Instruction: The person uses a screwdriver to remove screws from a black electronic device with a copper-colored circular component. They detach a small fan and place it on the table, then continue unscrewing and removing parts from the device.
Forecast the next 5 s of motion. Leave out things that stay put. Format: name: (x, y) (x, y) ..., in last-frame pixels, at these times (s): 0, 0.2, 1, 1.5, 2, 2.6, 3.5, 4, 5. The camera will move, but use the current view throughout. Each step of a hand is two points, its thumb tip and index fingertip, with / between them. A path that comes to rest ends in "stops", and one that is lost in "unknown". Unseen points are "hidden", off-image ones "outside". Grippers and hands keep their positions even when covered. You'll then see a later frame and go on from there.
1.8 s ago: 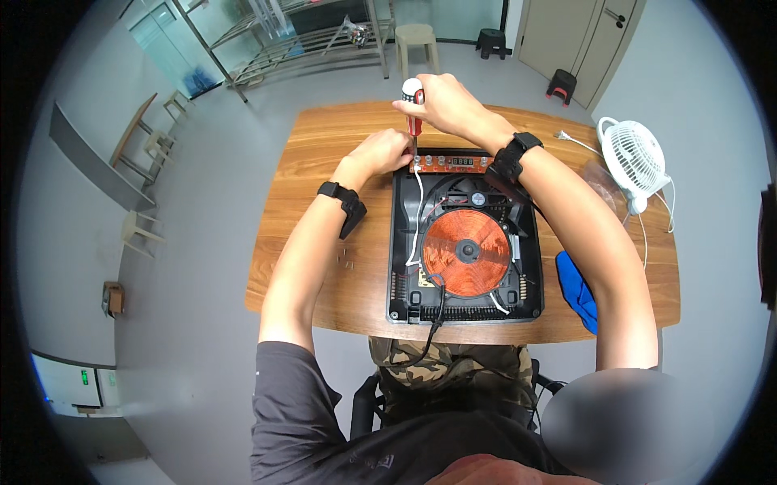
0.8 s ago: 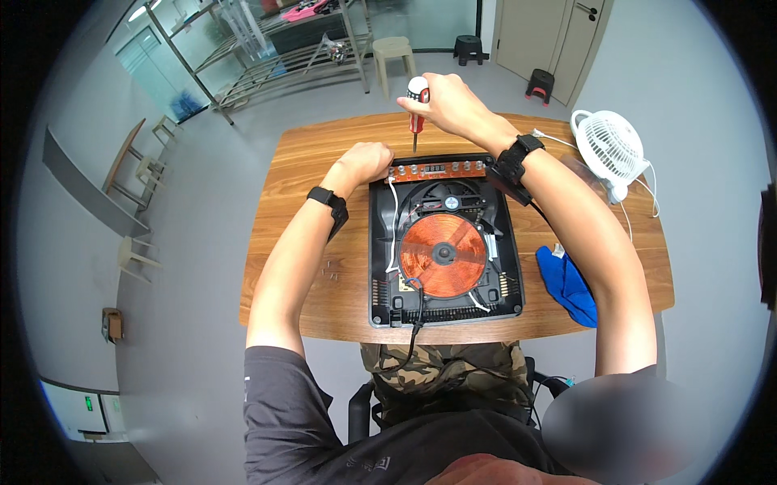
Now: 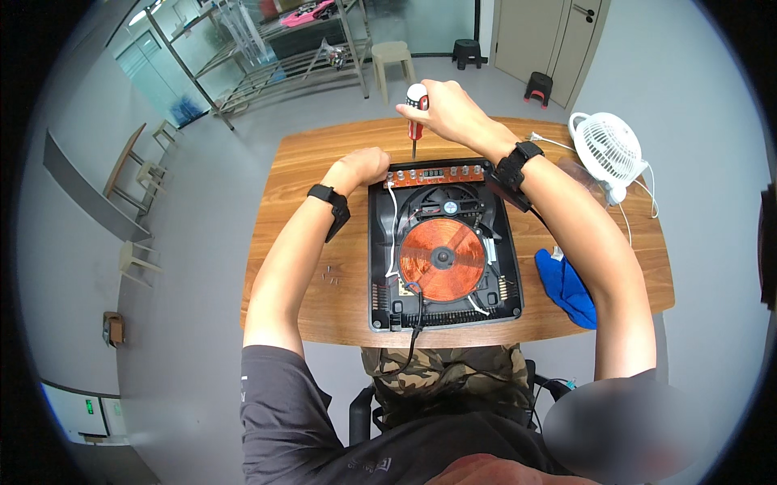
red and white screwdriver: (415, 122) (413, 122) (331, 176) (328, 199) (351, 204) (568, 269) (537, 239) (529, 236) (527, 254)
left hand: (381, 171)/(376, 170) (381, 172)/(377, 170) (319, 248)/(317, 249) (322, 249)/(318, 248) (322, 230)/(319, 230) (354, 209)/(350, 208) (403, 186)/(404, 173) (415, 186)/(414, 169) (414, 182)/(413, 170)
right hand: (400, 106)/(422, 106) (398, 108)/(421, 105) (323, 154)/(342, 143) (327, 169)/(347, 155) (362, 158)/(379, 138) (557, 231)/(550, 206) (523, 242)/(516, 230) (525, 240)/(519, 233) (465, 184)/(457, 166)

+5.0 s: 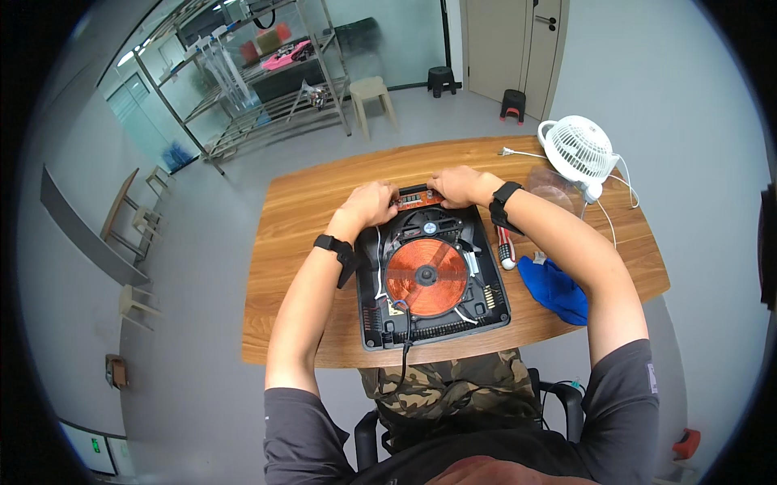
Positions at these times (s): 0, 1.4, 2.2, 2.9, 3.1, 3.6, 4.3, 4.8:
orange circuit board with white cable: (415, 199) (384, 227) (375, 269) (374, 271) (375, 269) (371, 265) (337, 253) (297, 250)
left hand: (396, 209)/(394, 198) (359, 225)/(361, 200) (382, 294)/(378, 289) (385, 288)/(383, 289) (385, 286)/(383, 287) (381, 282)/(378, 283) (336, 280)/(335, 273) (296, 277)/(294, 276)
right hand: (444, 205)/(435, 190) (416, 212)/(418, 194) (400, 273)/(404, 251) (400, 281)/(407, 260) (399, 280)/(408, 259) (397, 280)/(403, 257) (367, 255)/(376, 235) (325, 252)/(328, 237)

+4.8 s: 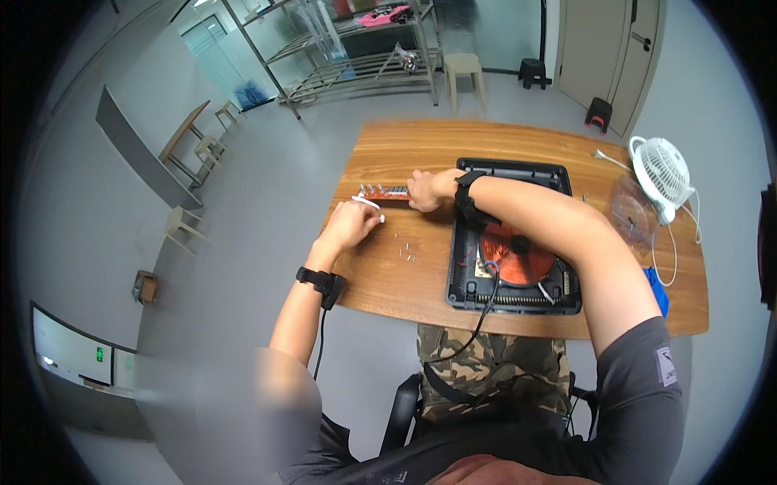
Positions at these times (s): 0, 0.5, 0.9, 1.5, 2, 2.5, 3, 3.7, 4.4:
red and white screwdriver: (587, 220) (587, 220) (587, 220) (587, 220) (587, 220) (589, 232) (586, 222) (587, 170) (579, 173)
left hand: (377, 222)/(375, 221) (375, 218)/(373, 216) (377, 220)/(376, 219) (364, 229)/(361, 230) (394, 216)/(388, 216) (491, 204)/(488, 198) (521, 209)/(519, 203) (567, 190)/(559, 177) (563, 194)/(555, 180)
right hand: (411, 204)/(415, 191) (406, 210)/(405, 188) (406, 204)/(401, 178) (445, 186)/(442, 169) (570, 216)/(569, 203) (578, 254)/(589, 228) (579, 241)/(591, 224) (574, 142)/(584, 150) (563, 153)/(569, 155)

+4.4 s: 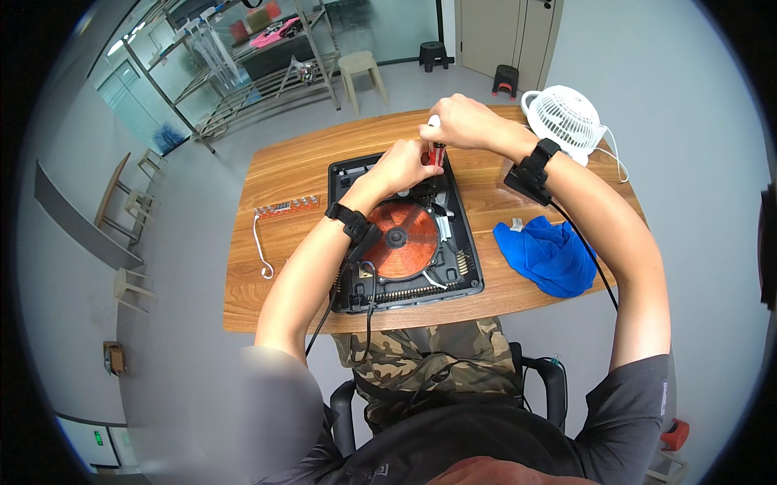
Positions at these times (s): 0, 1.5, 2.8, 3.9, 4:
red and white screwdriver: (437, 148) (429, 139) (426, 145) (419, 136) (419, 142)
right hand: (424, 131)/(439, 131) (427, 133)/(428, 117) (415, 122)/(429, 115) (410, 126)/(426, 122) (410, 125)/(428, 123)

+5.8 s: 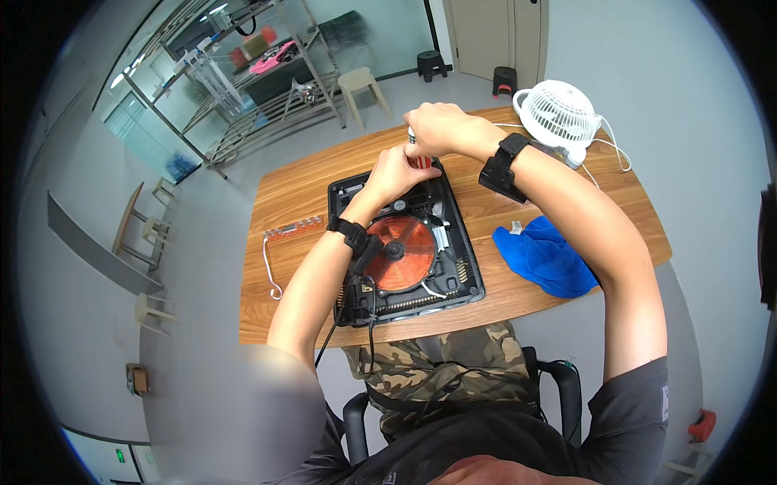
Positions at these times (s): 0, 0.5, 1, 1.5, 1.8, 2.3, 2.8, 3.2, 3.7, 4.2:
red and white screwdriver: (420, 158) (419, 162) (429, 154) (432, 153) (433, 152) (431, 150) (428, 151) (417, 126) (379, 157) (377, 169)
left hand: (433, 174)/(422, 166) (421, 200)/(423, 192) (429, 196)/(425, 194) (437, 194)/(430, 185) (438, 195)/(430, 190) (442, 194)/(432, 191) (440, 193)/(427, 189) (421, 183)/(409, 179) (306, 251)/(303, 251) (307, 245)/(302, 246)
right hand: (411, 153)/(422, 131) (408, 156)/(409, 139) (415, 146)/(426, 123) (430, 142)/(429, 126) (430, 143)/(433, 125) (435, 145)/(433, 125) (418, 141)/(424, 126) (404, 110)/(411, 96) (363, 144)/(374, 127) (357, 156)/(371, 140)

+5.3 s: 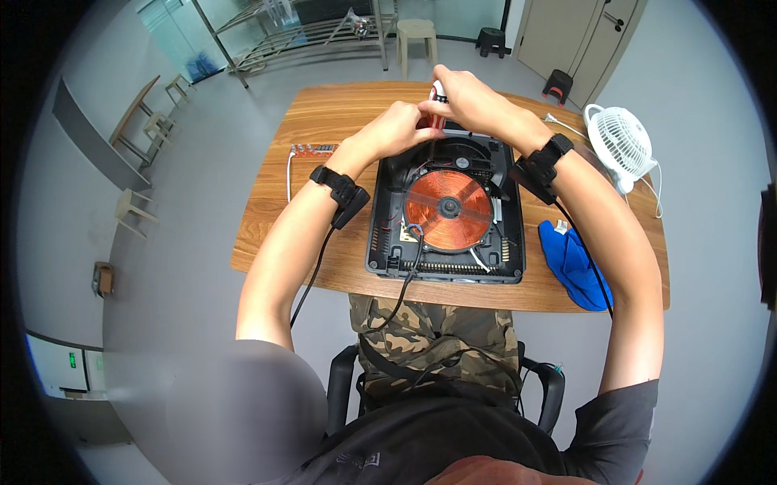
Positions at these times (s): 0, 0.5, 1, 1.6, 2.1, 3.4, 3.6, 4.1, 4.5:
red and white screwdriver: (437, 116) (434, 117) (434, 115) (433, 116) (432, 114) (431, 117) (423, 118) (428, 116) (413, 119)
right hand: (420, 106)/(440, 87) (417, 103)/(438, 86) (417, 101)/(438, 85) (414, 102)/(435, 85) (415, 100)/(434, 84) (418, 101)/(430, 89) (412, 95)/(429, 89) (429, 98)/(440, 92) (411, 100)/(418, 88)

